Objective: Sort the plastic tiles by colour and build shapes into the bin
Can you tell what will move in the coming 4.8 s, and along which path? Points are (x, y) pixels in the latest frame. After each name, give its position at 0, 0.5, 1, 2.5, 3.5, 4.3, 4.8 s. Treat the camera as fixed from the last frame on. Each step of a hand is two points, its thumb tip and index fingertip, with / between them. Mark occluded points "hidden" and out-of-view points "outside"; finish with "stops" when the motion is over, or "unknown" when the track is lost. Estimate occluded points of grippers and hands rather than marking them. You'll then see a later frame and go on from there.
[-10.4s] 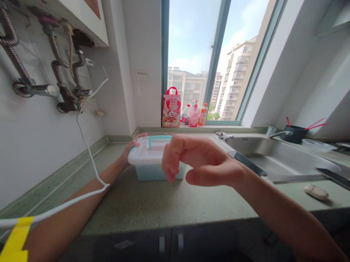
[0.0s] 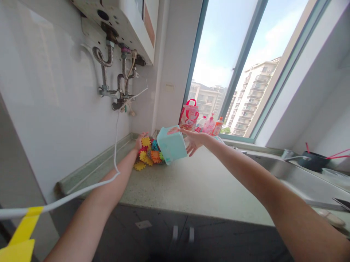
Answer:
light turquoise plastic bin: hidden (205, 148) (217, 148) (231, 154) stops
orange square plastic tile: hidden (182, 186) (182, 186) (182, 186) hidden (179, 163) (177, 164)
lime green plastic tile: hidden (189, 175) (189, 175) (189, 175) (177, 166) hidden hidden
left hand: (145, 131)/(148, 134) (145, 134)/(146, 134) (144, 134)/(145, 134) (142, 132)/(143, 132) (180, 171)/(186, 172) (183, 168)/(178, 161) (175, 164)/(175, 165)

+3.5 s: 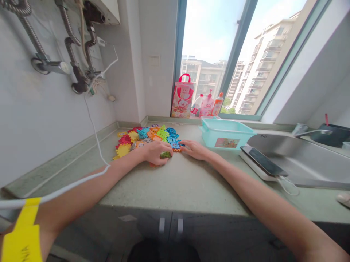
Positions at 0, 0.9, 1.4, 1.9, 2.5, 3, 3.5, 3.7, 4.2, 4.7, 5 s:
pile of multicoloured plastic tiles: (143, 140) (142, 141) (142, 145) (138, 145) (135, 145) (134, 147) (132, 145) (129, 146) (125, 146) stops
bunch of blue plastic tiles: (173, 139) (173, 138) (174, 139) (175, 140) (175, 141) (173, 139) (173, 140) (175, 143) (177, 144) (178, 145) (181, 150)
left hand: (166, 160)/(173, 160) (171, 156)/(166, 148) (161, 152)/(162, 154) unknown
right hand: (180, 148)/(176, 144) (175, 148)/(171, 146) (177, 148)/(176, 143) (171, 153)/(169, 140) (172, 147)/(172, 144) (170, 151)/(164, 142) (169, 149)/(168, 147) (178, 138)/(176, 140) unknown

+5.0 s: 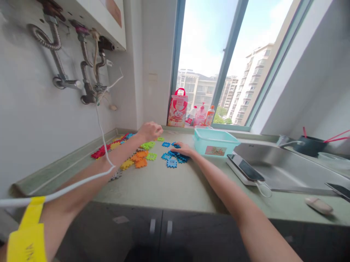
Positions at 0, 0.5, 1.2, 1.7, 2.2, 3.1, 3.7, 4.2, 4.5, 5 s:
bunch of blue plastic tiles: (175, 157) (174, 160) (178, 159) (179, 161) (179, 162) (182, 164) stops
blue square plastic tile: hidden hidden hidden hidden hidden (183, 153) (183, 153) (183, 154) (185, 153) (174, 154)
left hand: (163, 133)/(162, 134) (163, 171)/(160, 159) (180, 151)/(175, 144) (169, 149)/(172, 147) (162, 154)/(167, 146) (162, 162)/(167, 155) (163, 157)/(167, 151) (174, 158)/(173, 153) (171, 158)/(174, 149) (170, 159)/(175, 147)
right hand: (170, 150)/(173, 145) (177, 155)/(175, 149) (179, 152)/(177, 149) (185, 152)/(181, 150) (182, 156)/(183, 155) unknown

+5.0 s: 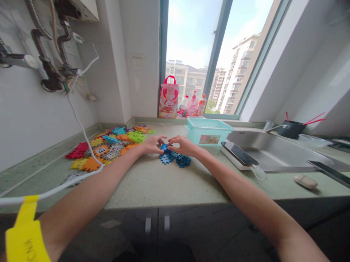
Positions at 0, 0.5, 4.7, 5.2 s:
right hand: (168, 148)/(167, 147) (190, 156)/(181, 150) unknown

